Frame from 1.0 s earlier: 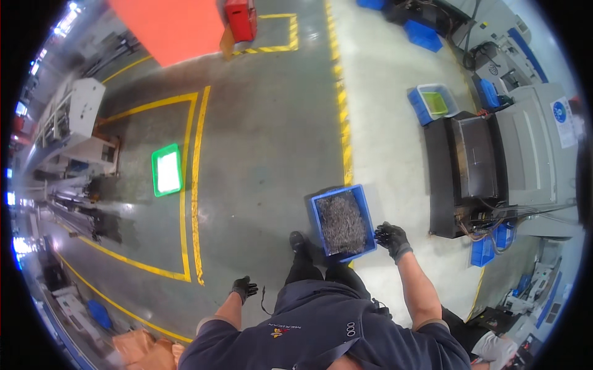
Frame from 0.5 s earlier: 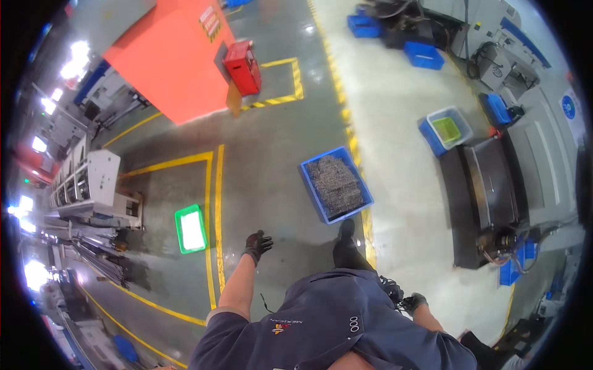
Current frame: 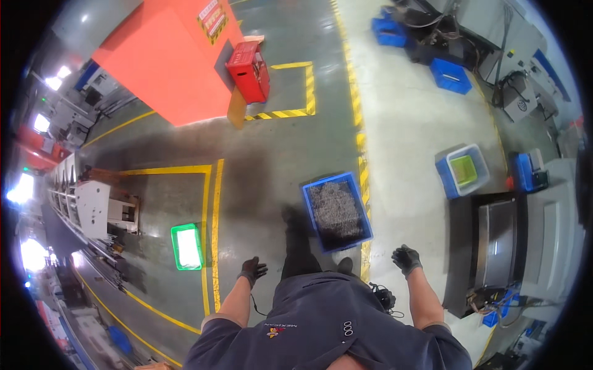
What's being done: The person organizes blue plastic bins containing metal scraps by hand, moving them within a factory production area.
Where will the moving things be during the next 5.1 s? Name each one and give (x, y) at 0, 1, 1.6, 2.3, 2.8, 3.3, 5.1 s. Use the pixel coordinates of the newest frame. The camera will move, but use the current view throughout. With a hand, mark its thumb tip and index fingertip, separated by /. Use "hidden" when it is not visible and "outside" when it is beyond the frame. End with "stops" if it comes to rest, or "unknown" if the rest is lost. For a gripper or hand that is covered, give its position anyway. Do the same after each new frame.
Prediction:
left hand: (256, 257)/(258, 259) (241, 166)/(243, 172) (271, 80)/(272, 86) (262, 65)/(262, 71) (269, 42)/(270, 47) (291, 25)/(291, 27) outside/(296, 0)
right hand: (402, 245)/(398, 250) (364, 140)/(360, 144) (380, 132)/(378, 134) (326, 44)/(322, 44) (348, 74)/(344, 74) (369, 39)/(363, 41) (384, 20)/(383, 20)

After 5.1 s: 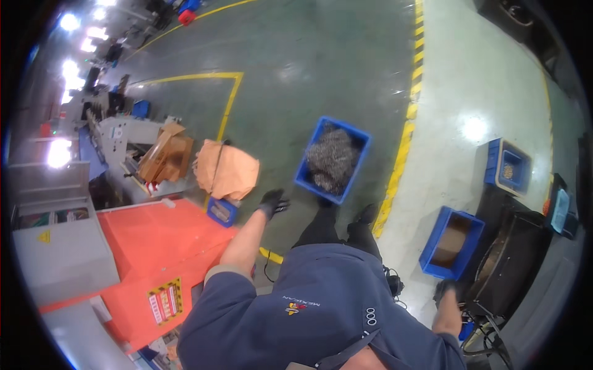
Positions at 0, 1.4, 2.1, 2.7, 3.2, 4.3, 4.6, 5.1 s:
left hand: (281, 191)/(285, 191) (344, 31)/(346, 38) (340, 16)/(343, 21) outside outside outside outside outside
right hand: (440, 274)/(437, 275) (449, 142)/(448, 147) (469, 28)/(468, 31) (452, 47)/(451, 49) (457, 24)/(455, 24) (452, 14)/(451, 17) (441, 5)/(447, 10) (471, 16)/(472, 19)

